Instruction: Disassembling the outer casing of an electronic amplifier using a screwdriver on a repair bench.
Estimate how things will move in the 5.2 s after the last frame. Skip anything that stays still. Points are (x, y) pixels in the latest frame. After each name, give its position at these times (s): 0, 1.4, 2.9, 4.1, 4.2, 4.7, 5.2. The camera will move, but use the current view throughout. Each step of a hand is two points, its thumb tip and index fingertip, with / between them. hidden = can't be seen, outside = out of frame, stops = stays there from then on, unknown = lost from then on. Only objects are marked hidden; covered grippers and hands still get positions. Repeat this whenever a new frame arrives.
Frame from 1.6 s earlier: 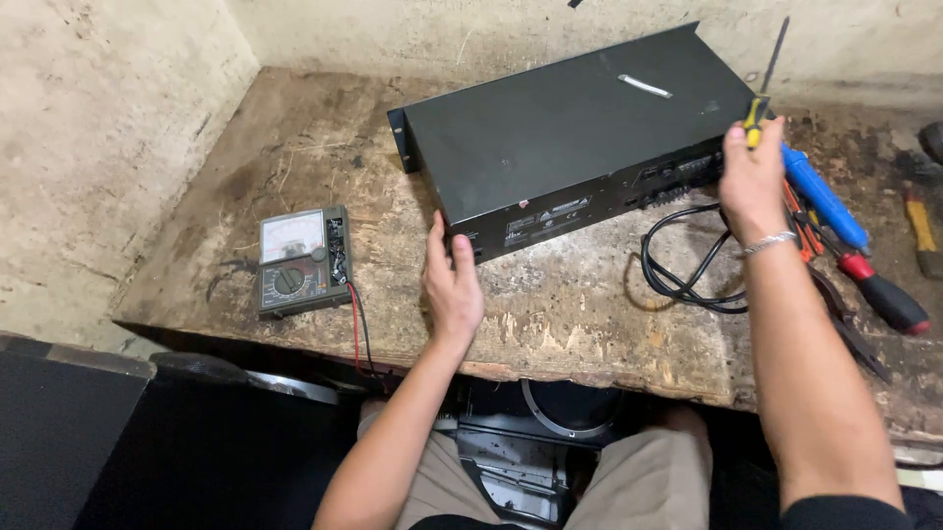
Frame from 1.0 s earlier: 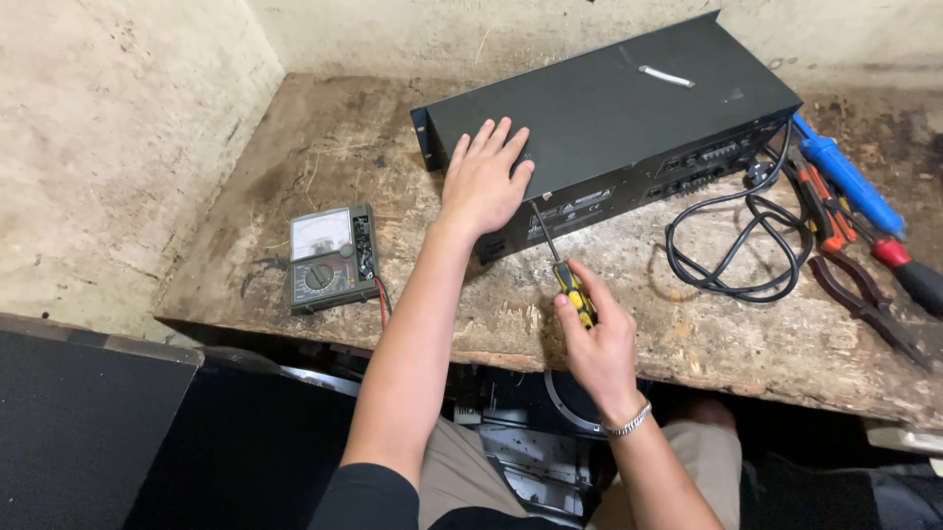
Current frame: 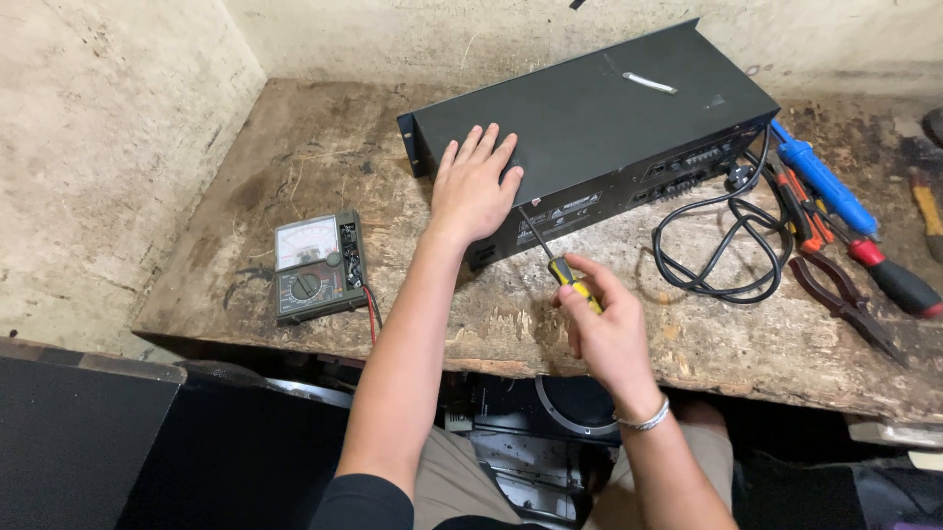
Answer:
left hand: (519, 170)/(514, 140) (521, 113)/(458, 97) (531, 225)/(542, 233) (535, 223)/(538, 227) (529, 224)/(541, 222) (528, 226)/(538, 225) (521, 212)/(527, 214)
right hand: (567, 290)/(566, 258) (561, 267)/(549, 243) (569, 294)/(551, 282) (555, 310)/(574, 276) (602, 311)/(598, 284) (575, 311)/(583, 285) (578, 309)/(564, 304)

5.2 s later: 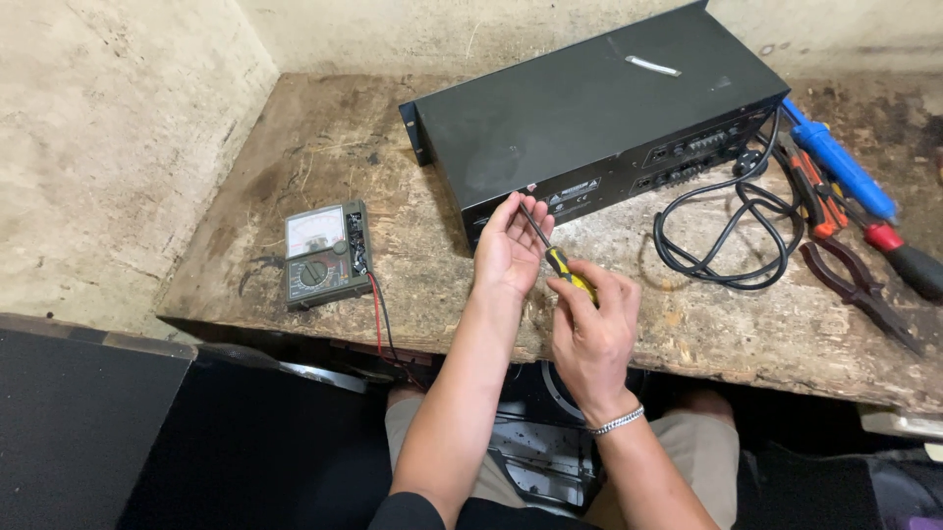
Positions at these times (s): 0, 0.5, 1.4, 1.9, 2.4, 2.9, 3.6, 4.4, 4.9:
black metal amplifier: (591, 124) (591, 124) (591, 124) (585, 110) (563, 108) (551, 115) (548, 111) (540, 118) (539, 118)
yellow and black screwdriver: (558, 264) (633, 265) (770, 257) (699, 221) (741, 221) (702, 214) (708, 207) (699, 198) (697, 186)
left hand: (517, 195)/(524, 198) (517, 199)/(528, 205) (409, 101)/(389, 101) (573, 184)/(567, 118) (648, 169)/(655, 126) (677, 161)/(688, 104) (688, 146)/(689, 92) (684, 24)/(674, 2) (691, 41)/(645, 21)
right hand: (564, 287)/(550, 282) (647, 296)/(658, 274) (805, 268)/(834, 236) (712, 220)/(715, 209) (739, 243)/(752, 217) (708, 235)/(713, 205) (711, 229)/(716, 202) (717, 195)/(693, 196) (686, 202)/(702, 170)

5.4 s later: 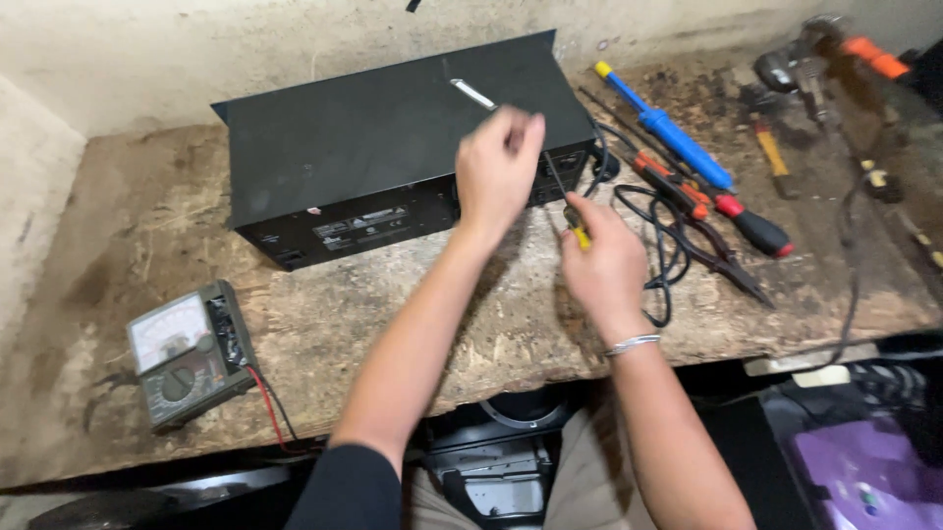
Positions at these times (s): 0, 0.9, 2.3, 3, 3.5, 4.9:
yellow and black screwdriver: (573, 218) (575, 221) (574, 226) (592, 226) (615, 253) (555, 122)
left hand: (541, 122)/(530, 136) (561, 169)/(575, 169) (555, 167)/(577, 174) (560, 171)/(582, 171) (557, 156)/(565, 159) (264, 179)/(222, 175)
right hand: (566, 234)/(564, 197) (605, 245)/(598, 227) (599, 250)/(609, 235) (596, 238)/(606, 236) (609, 266)/(613, 258) (527, 139)/(537, 135)

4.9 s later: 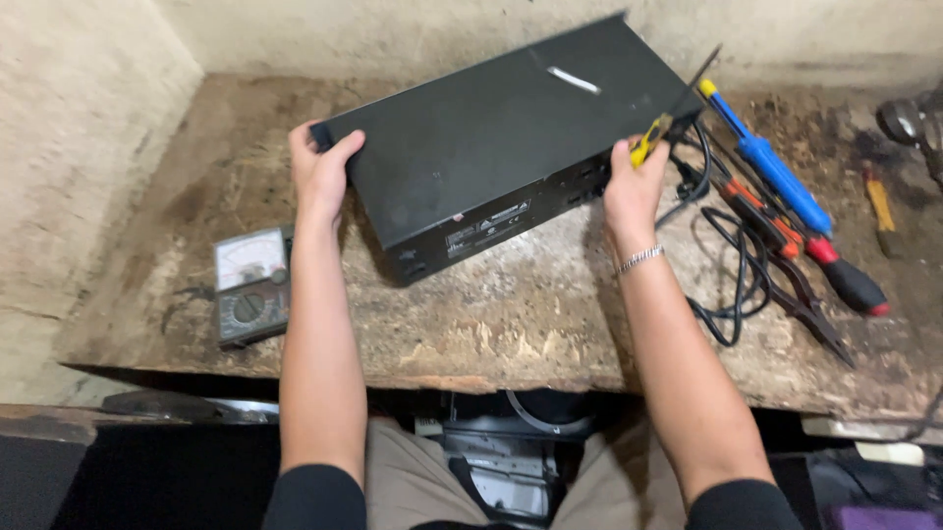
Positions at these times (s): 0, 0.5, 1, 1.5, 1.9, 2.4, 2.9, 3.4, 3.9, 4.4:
black metal amplifier: (501, 144) (522, 188) (550, 196) (577, 245) (576, 241) (571, 234) (561, 258) (562, 268) (554, 248) (567, 263)
yellow and black screwdriver: (657, 130) (617, 62) (680, 367) (589, 415) (575, 419) (571, 414) (540, 418) (547, 425) (540, 424) (537, 427)
left hand: (362, 134)/(324, 122) (501, 359)/(444, 325) (575, 337)/(535, 281) (549, 344)/(544, 293) (543, 337)/(544, 291) (569, 345)/(545, 294) (529, 350)/(524, 309) (531, 356)/(512, 315) (550, 356)/(524, 304) (530, 365)/(543, 306)
right hand: (623, 142)/(634, 140) (594, 81)/(605, 79) (676, 378)/(689, 353) (598, 437)/(598, 409) (585, 440)/(583, 412) (586, 431)/(577, 412) (539, 434)/(547, 414) (542, 433)/(552, 417) (550, 424)/(526, 429) (551, 428)/(527, 421)

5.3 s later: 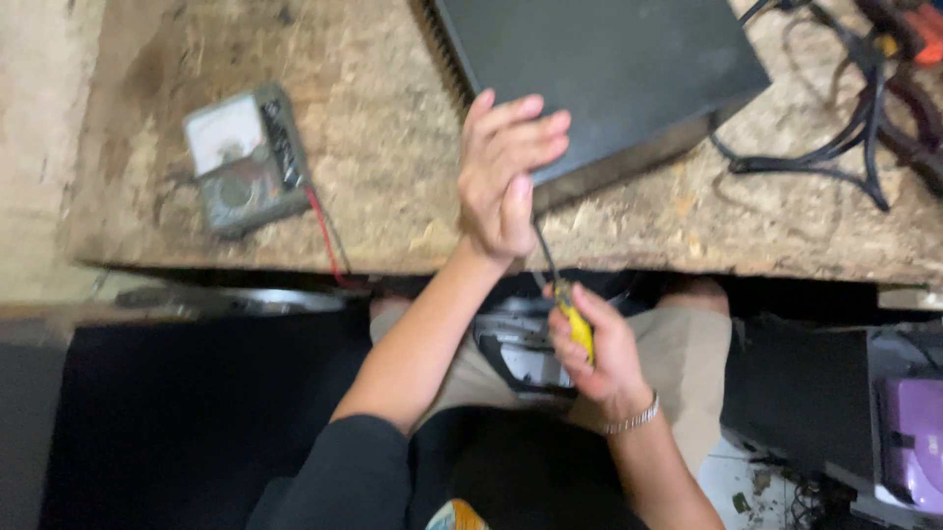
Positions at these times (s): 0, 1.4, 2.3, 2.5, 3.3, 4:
black metal amplifier: (597, 77) (616, 122) stops
yellow and black screwdriver: (564, 296) (578, 312) (569, 304) (570, 300) (570, 319) (577, 299)
left hand: (517, 177)/(567, 152) (562, 274)/(563, 273) (566, 281)/(571, 282) (560, 276)/(578, 272) (571, 294)/(573, 287) (559, 294)/(581, 273)
right hand: (575, 290)/(550, 293) (566, 320)/(584, 292) (564, 347)/(568, 321) (615, 339)/(579, 321) (564, 352)/(581, 318) (596, 342)/(603, 313)

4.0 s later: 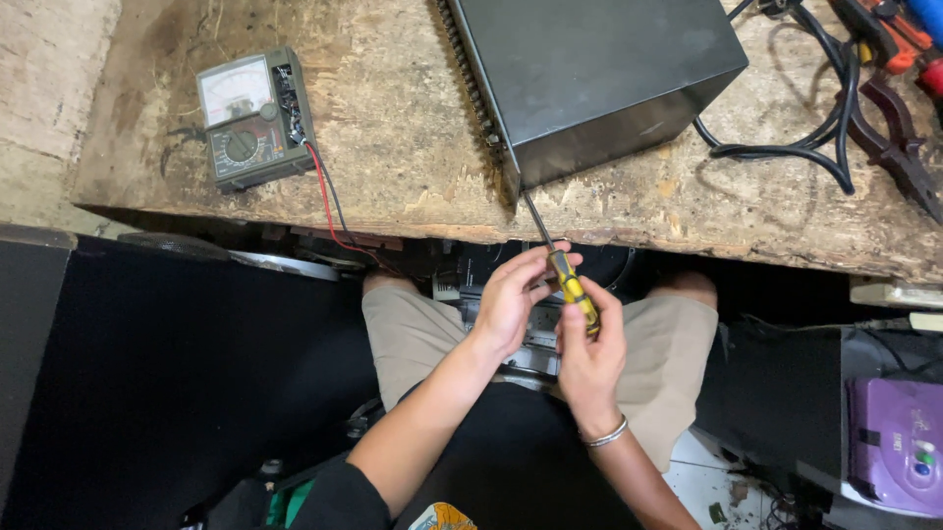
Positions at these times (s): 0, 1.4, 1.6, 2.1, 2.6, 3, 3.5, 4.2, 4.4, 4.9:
black metal amplifier: (592, 77) (592, 77) (592, 77) (592, 77) (592, 77) (592, 77) (592, 77) outside (578, 6) (552, 21)
yellow and black screwdriver: (560, 265) (581, 269) (605, 272) (610, 273) (613, 272) (640, 269) (680, 221) (688, 242) (665, 257) (655, 258)
left hand: (544, 261)/(566, 243) (536, 231)/(544, 220) (535, 210)/(552, 205) (523, 205)/(529, 212) (556, 231)/(529, 226) outside (247, 21)/outside (564, 151)/(598, 75) (625, 131)/(626, 43) (705, 129)/(684, 80)
right hand: (575, 305)/(583, 280) (591, 314)/(580, 292) (614, 315)/(608, 296) (620, 313)/(617, 297) (622, 312)/(623, 296) (657, 301)/(675, 275) (697, 262)/(700, 242) (692, 277)/(712, 248) (666, 292)/(688, 260) (653, 294)/(676, 265)

